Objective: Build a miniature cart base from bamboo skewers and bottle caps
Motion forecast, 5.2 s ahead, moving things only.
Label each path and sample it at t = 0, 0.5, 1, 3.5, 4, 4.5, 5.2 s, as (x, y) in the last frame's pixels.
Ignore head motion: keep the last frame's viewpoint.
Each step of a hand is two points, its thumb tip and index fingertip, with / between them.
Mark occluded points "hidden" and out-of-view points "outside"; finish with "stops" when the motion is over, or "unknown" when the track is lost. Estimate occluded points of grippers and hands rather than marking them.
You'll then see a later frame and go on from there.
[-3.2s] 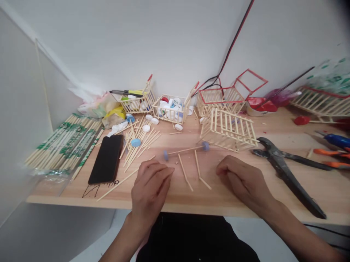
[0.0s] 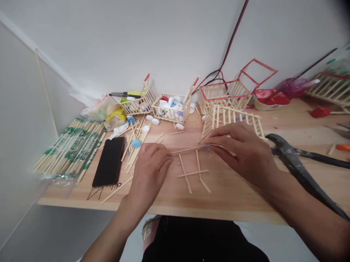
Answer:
blue hot glue gun: outside outside outside hidden hidden hidden (215, 155)
short bamboo skewer piece: (194, 173) (195, 179) (194, 150) (180, 135) (176, 136) (175, 136) (172, 136)
left hand: (169, 158)/(173, 158) (183, 184)/(183, 188) (178, 153)/(179, 157) (169, 141)/(171, 143) (166, 141)/(168, 144) (166, 141)/(167, 144) (163, 140)/(165, 144)

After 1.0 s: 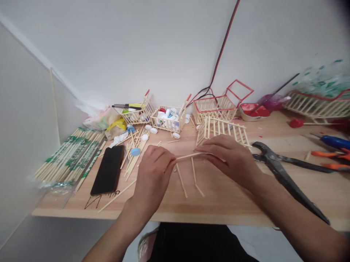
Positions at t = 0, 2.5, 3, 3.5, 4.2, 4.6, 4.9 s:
blue hot glue gun: (338, 143) hidden hidden hidden (207, 161) stops
short bamboo skewer piece: (189, 156) (177, 143) (174, 144) (173, 144) (170, 144) stops
left hand: (175, 159)/(176, 163) (167, 148)/(168, 151) (164, 149)/(166, 152) (164, 148)/(165, 152) (161, 148)/(163, 151) stops

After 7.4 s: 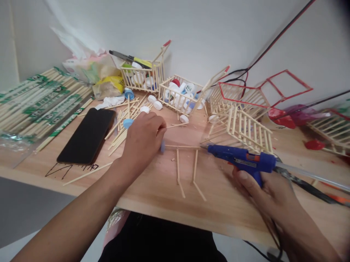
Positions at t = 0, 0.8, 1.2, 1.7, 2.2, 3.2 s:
right hand: (236, 172)/(237, 177) (234, 173)/(223, 165) (234, 174)/(223, 167) (233, 176)/(223, 168) (233, 174)/(223, 166) (234, 174)/(223, 162)

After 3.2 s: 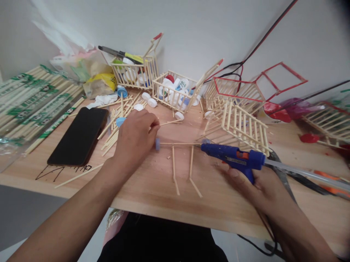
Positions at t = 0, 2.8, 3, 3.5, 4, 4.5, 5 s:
blue hot glue gun: (238, 158) outside outside stops
short bamboo skewer piece: (167, 123) hidden hidden (187, 146) (187, 144) (183, 144) (184, 143)
left hand: (155, 126)/(158, 129) (170, 127)/(170, 129) (169, 136)/(170, 139) (169, 146)/(171, 151) (173, 146)/(175, 151) (168, 148)/(170, 147) (167, 148)/(172, 144)
right hand: (229, 170)/(218, 158) outside outside (208, 150)/(203, 142) (202, 148)/(201, 149) (199, 147)/(199, 146) (198, 147)/(200, 147)

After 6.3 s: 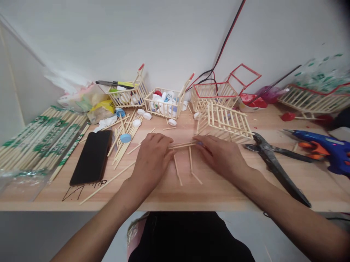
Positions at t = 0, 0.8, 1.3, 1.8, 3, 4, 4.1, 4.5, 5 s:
left hand: (173, 151)/(174, 144) (182, 146)/(182, 148) (183, 145)/(181, 148) (178, 143)/(181, 139) (181, 146)/(179, 149) (172, 151)/(179, 147) (171, 165)/(179, 164) (180, 178)/(186, 176) (179, 177)/(187, 171)
right hand: (198, 145)/(194, 138) (196, 145)/(194, 142) (197, 144)/(195, 142) (201, 146)/(193, 136) (195, 154)/(187, 145) (204, 160)/(193, 157) (203, 173)/(193, 166) (197, 175)/(188, 175) (203, 175)/(193, 175)

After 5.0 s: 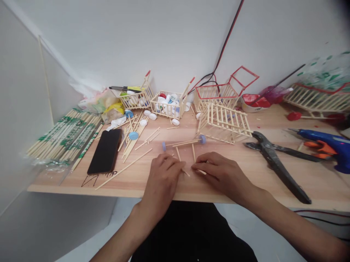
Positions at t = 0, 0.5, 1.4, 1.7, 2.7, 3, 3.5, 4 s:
left hand: (180, 169)/(188, 165) (172, 150)/(174, 145) (172, 148)/(174, 148) (173, 149)/(174, 149) (177, 145)/(178, 145) (179, 144)/(182, 142) (181, 145)/(183, 145) (181, 144)/(181, 148)
right hand: (202, 168)/(193, 169) (200, 170)/(195, 169) (187, 171)/(186, 173) (189, 170)/(187, 172) (191, 173)/(187, 170) (203, 170)/(198, 146) (207, 162)/(197, 143) (205, 159)/(195, 144)

